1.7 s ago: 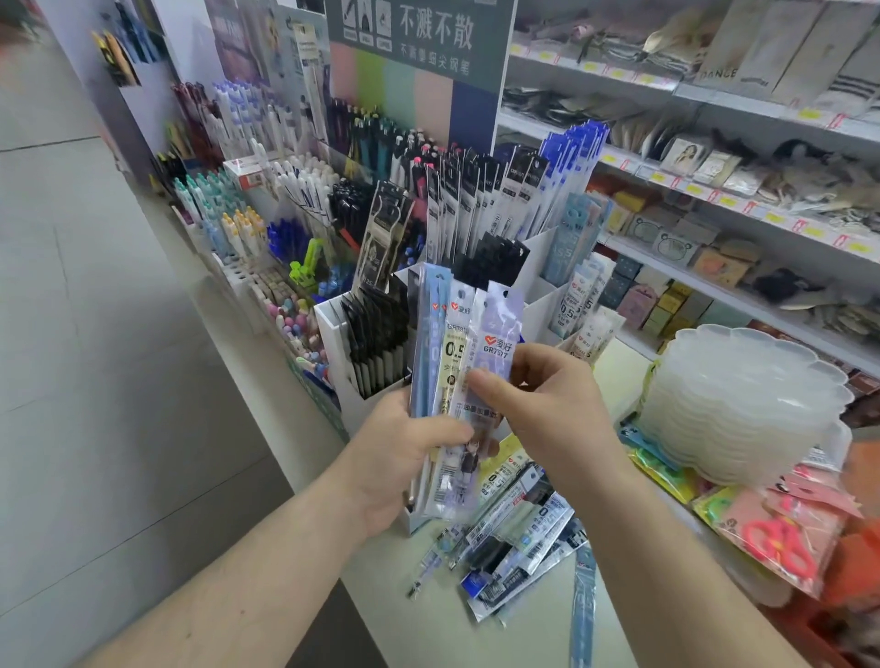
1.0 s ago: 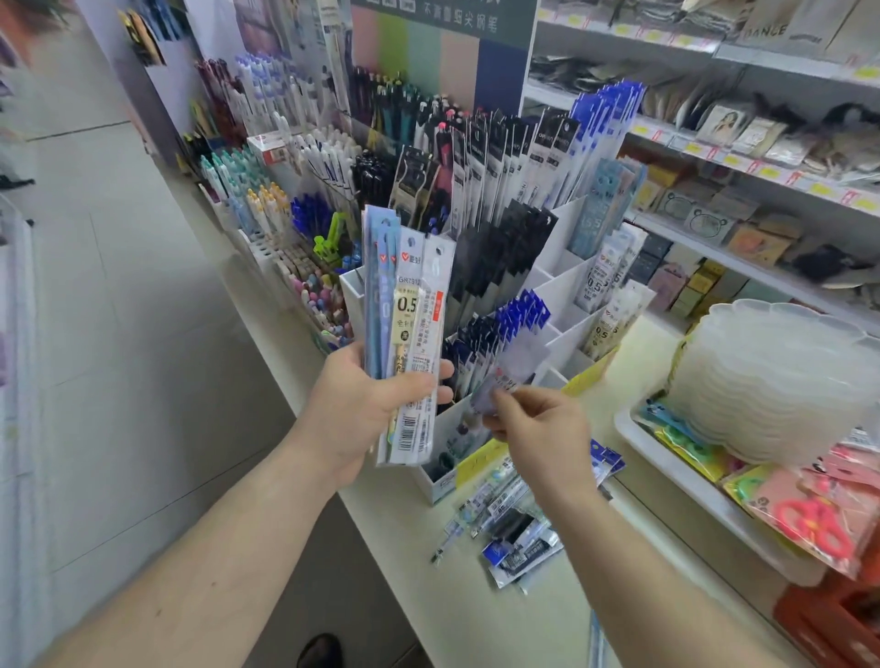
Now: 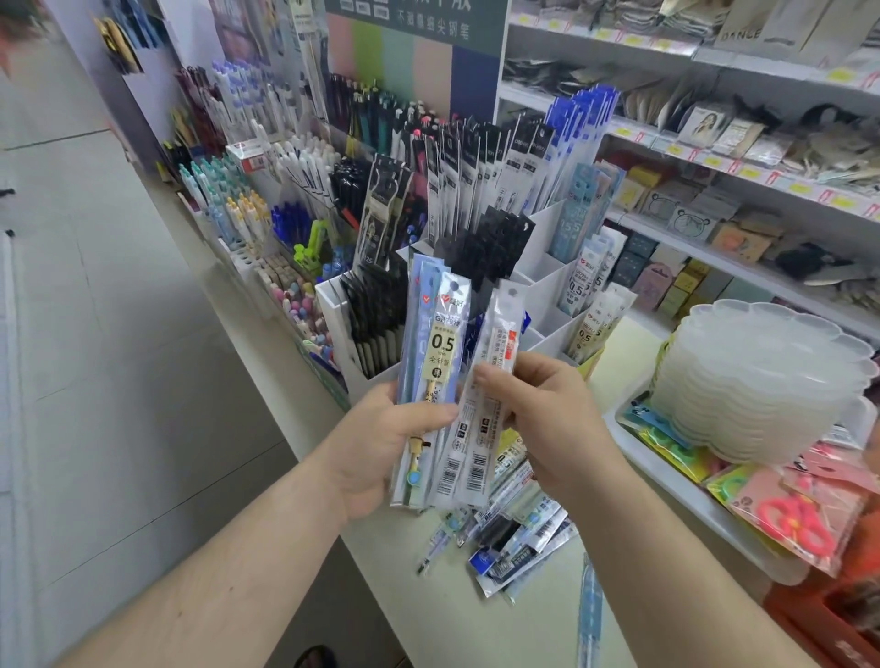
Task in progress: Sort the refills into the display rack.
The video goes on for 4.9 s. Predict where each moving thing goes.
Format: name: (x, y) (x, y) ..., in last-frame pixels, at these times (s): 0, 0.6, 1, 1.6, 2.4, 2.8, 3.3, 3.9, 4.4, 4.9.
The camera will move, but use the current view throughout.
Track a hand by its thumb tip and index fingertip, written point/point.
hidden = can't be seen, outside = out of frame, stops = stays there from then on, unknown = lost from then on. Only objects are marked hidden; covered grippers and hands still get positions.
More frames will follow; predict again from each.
bundle of pastel refill packets: (429, 379) (449, 384) (454, 387) (463, 377) (462, 373) (465, 390) (470, 398) (471, 398) (452, 377) (476, 366)
cream 0.5 refill packets: (474, 393) (496, 391) (505, 403) (594, 368) (545, 407) (535, 413) (523, 421) (519, 426) (581, 379) (608, 322)
periwinkle 0.5 refill packet: hidden hidden hidden (474, 378) (474, 374) (477, 394) (486, 399) (492, 400) (471, 392) (493, 379)
left hand: (459, 413)/(470, 380) (491, 414)/(487, 378) (499, 421)/(496, 393) (497, 419)/(493, 385) (491, 409)/(485, 376) (506, 430)/(502, 395) (507, 440)/(505, 401) (510, 437)/(499, 403) (489, 418)/(476, 401) (512, 401)/(500, 386)
right hand: (477, 367)/(464, 369) (494, 368)/(481, 364) (494, 382)/(485, 380) (586, 358)/(550, 389) (537, 388)/(526, 389) (536, 402)/(525, 395) (535, 401)/(507, 398) (511, 407)/(522, 417) (582, 376)/(575, 383) (605, 319)/(600, 337)

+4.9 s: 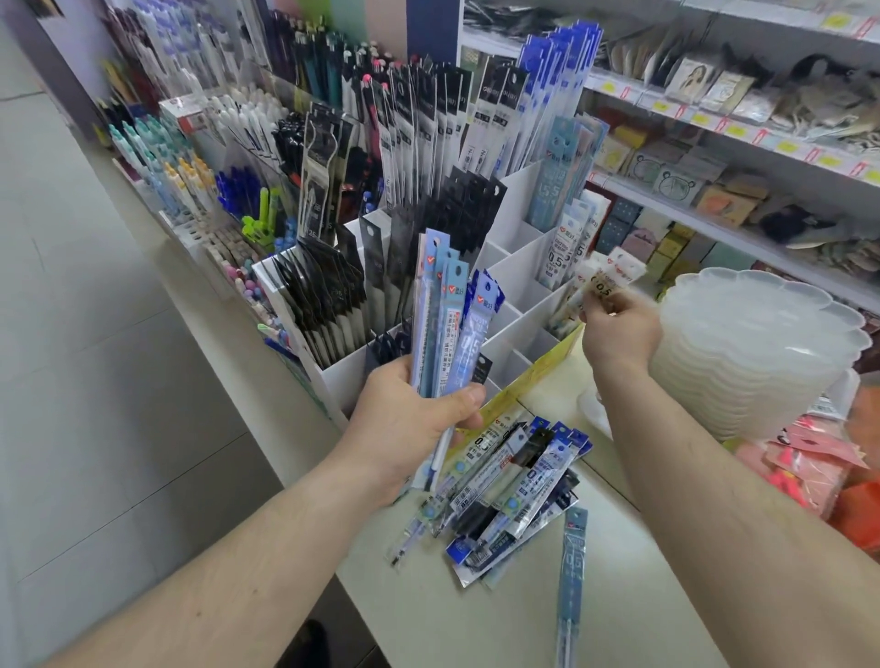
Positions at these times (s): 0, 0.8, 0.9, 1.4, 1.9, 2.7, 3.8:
bundle of pastel refill packets: (443, 351) (426, 369) (424, 375) (406, 360) (412, 328) (420, 335) (417, 352)
periwinkle 0.5 refill packet: (462, 365) (446, 389) (446, 392) (565, 296) (624, 153) (567, 152) (547, 177)
light blue 0.5 refill packets: hidden hidden hidden (418, 370) (424, 341) (431, 342) (426, 358)
left hand: (482, 390)/(470, 373) (471, 413)/(463, 400) (468, 416)/(461, 404) (452, 380)/(445, 378) (457, 348)/(453, 348) (461, 345)/(453, 363) (453, 351)/(466, 362)
right hand: (586, 292)/(580, 312) (566, 327)/(574, 329) (542, 339)/(537, 335) (572, 289)/(566, 305) (610, 159)/(604, 185) (564, 155)/(554, 180) (547, 179)/(560, 192)

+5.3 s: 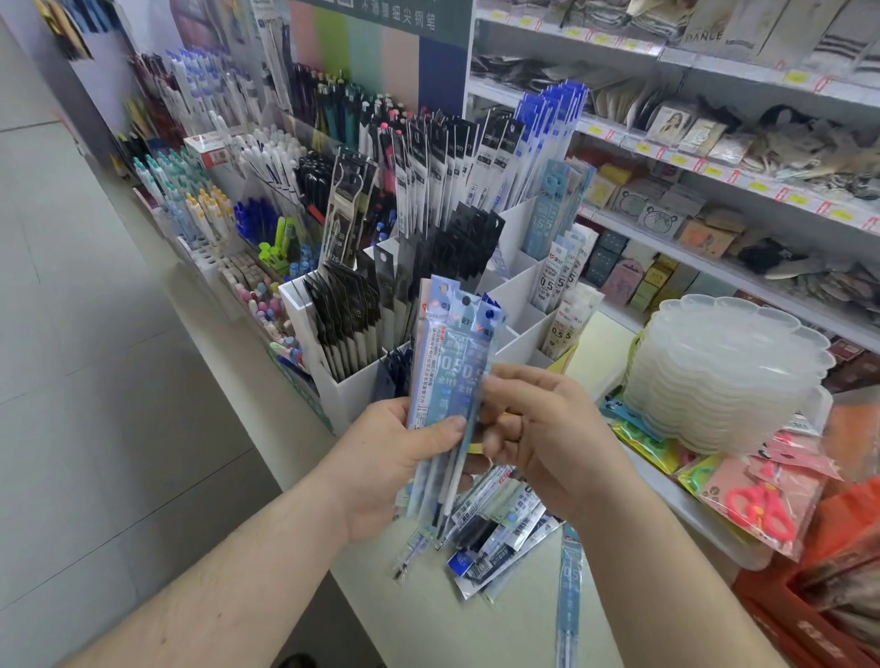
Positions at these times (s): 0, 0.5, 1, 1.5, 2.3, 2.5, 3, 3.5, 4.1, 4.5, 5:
bundle of pastel refill packets: (443, 399) (430, 391) (411, 367) (425, 338) (425, 344) (426, 345) (426, 365) (428, 393) (437, 397) (433, 395) (430, 395)
light blue 0.5 refill packets: (458, 406) (479, 412) (536, 348) (599, 177) (519, 226) (531, 221) stops
periwinkle 0.5 refill packet: hidden (431, 385) (412, 363) (426, 330) (426, 336) (426, 338) (425, 359) (476, 392) (515, 368) (497, 386) (474, 384)
pale pink refill packet: hidden hidden hidden hidden hidden hidden hidden (434, 387) (452, 388) (450, 383) (451, 375)
left hand: (462, 423)/(478, 418) (465, 427)/(485, 418) (437, 388)/(453, 396) (448, 363)/(465, 372) (444, 372)/(462, 377) (444, 375)/(462, 380) (432, 363)/(480, 381) (456, 398)/(490, 400) (462, 413)/(477, 418) (456, 407)/(472, 409) (459, 412)/(474, 421)
right hand: (474, 384)/(461, 388) (485, 386)/(498, 400) (539, 330)/(542, 326) (582, 177)/(580, 196) (512, 239)/(514, 249) (521, 229)/(527, 240) (538, 239)/(537, 243) (453, 372)/(453, 386) (452, 378)/(465, 384) (491, 375)/(461, 367) (477, 383)/(478, 377)

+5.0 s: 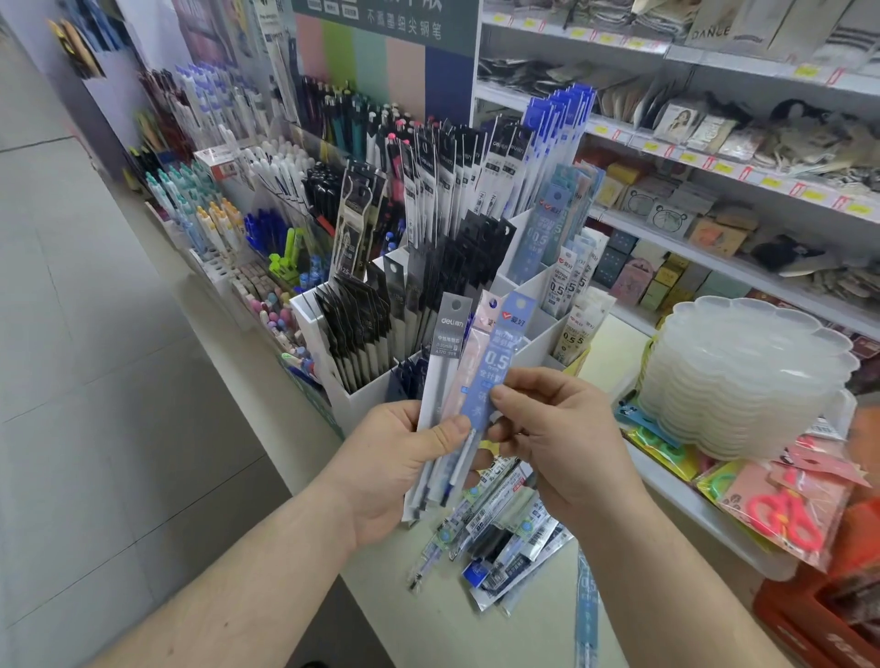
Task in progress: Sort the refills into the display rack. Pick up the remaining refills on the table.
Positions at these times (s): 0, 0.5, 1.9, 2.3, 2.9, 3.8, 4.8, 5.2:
periwinkle 0.5 refill packet: (487, 395) (484, 387) (539, 234) (539, 234) (539, 234) hidden hidden hidden
grey-topped Deli refill packet: (433, 404) (434, 404) (454, 416) (582, 369) (476, 426) stops
bunch of blue and black refill packets: (509, 540) (509, 540) (509, 540) (509, 540) (509, 540) (557, 518) (587, 487) (568, 487)
steel-blue refill packet: (587, 617) (587, 617) (587, 617) (587, 617) (587, 617) (629, 630) (677, 634) (677, 634)
left hand: (472, 423)/(487, 432) (464, 411)/(485, 433) (482, 420)/(496, 435) (444, 442)/(457, 451) (448, 479)/(459, 477) (558, 559)/(505, 473) (541, 501)/(555, 460) (545, 542)/(556, 463)
right hand: (490, 392)/(491, 387) (485, 382)/(488, 397) (466, 366)/(483, 394) (600, 348)/(590, 384) (478, 429)/(496, 452) (610, 588)/(621, 577) (540, 547)/(562, 478) (499, 501)/(531, 451)

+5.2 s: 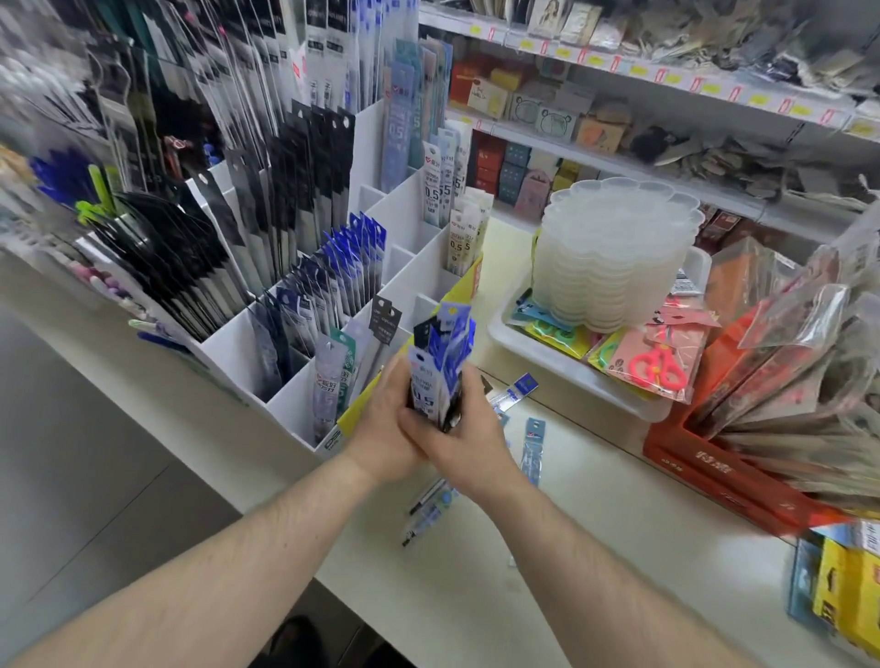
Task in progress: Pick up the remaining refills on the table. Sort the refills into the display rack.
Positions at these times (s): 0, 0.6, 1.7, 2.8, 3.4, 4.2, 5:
bunch of blue and black refill packets: (440, 379) (420, 400) (387, 366) (224, 266) (205, 278) (247, 306) (317, 358)
black-and-white refill packet: hidden hidden (423, 360) (447, 186) (331, 6) hidden hidden
black Aihao refill packet: hidden hidden (393, 351) (297, 272) (288, 280) (318, 301) (426, 321)
left hand: (452, 443)/(450, 367) (453, 435)/(441, 384) (445, 391)/(441, 368) (329, 292)/(313, 255) (316, 295)/(301, 265) (347, 329)/(341, 283) (383, 372)/(394, 326)
right hand: (401, 417)/(425, 362) (398, 427)/(407, 373) (422, 389)/(435, 425) (448, 144)/(438, 197) (317, 21)/(329, 60) (277, 272)/(316, 275) (384, 321)/(386, 334)

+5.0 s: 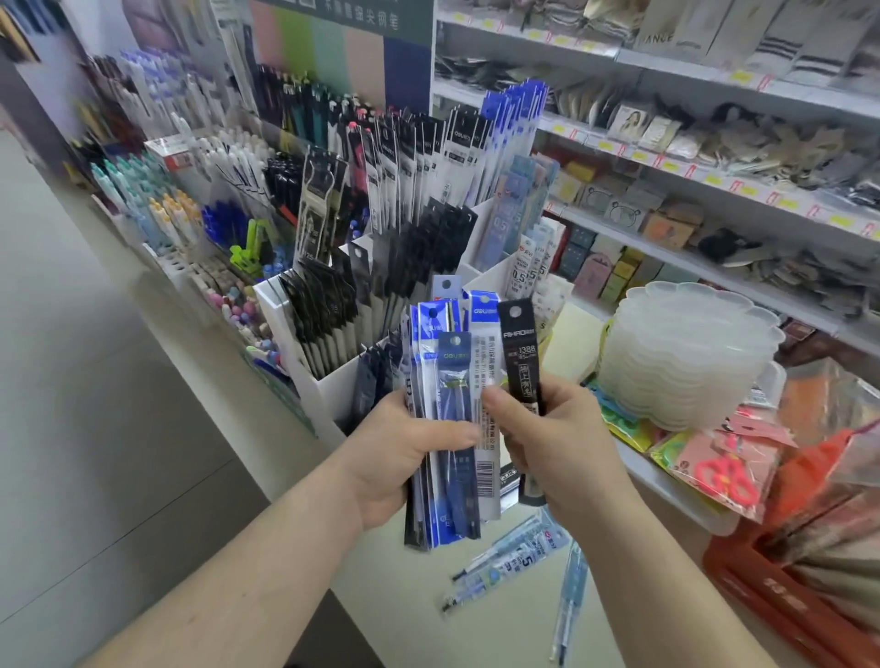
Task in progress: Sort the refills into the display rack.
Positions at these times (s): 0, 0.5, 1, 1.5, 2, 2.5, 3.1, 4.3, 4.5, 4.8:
bunch of blue and black refill packets: (443, 420) (422, 420) (416, 413) (406, 411) (403, 411) (355, 384) (327, 371) (371, 385) (396, 401) (426, 413)
black Aihao refill packet: (524, 399) (539, 393) (552, 384) (544, 384) (499, 390) (487, 381) (522, 368) hidden hidden hidden
blue-and-white Deli refill packet: (485, 404) (497, 400) (529, 390) (509, 387) (446, 398) (399, 364) (368, 350) (409, 374) (436, 386) (478, 397)
left hand: (479, 437)/(487, 396) (449, 449)/(467, 403) (446, 435)/(456, 396) (427, 436)/(449, 396) (449, 431)/(457, 379) (398, 401)/(400, 351) (367, 387)/(365, 342) (407, 408)/(408, 360) (434, 419)/(440, 369) (461, 428)/(467, 379)
right hand: (484, 392)/(490, 406) (482, 386)/(479, 396) (519, 351)/(493, 373) (501, 362)/(480, 390) (442, 365)/(439, 387) (488, 343)/(455, 353) (517, 338)/(483, 355) (459, 267)/(462, 289) (416, 344)/(412, 366) (455, 369)/(441, 363)

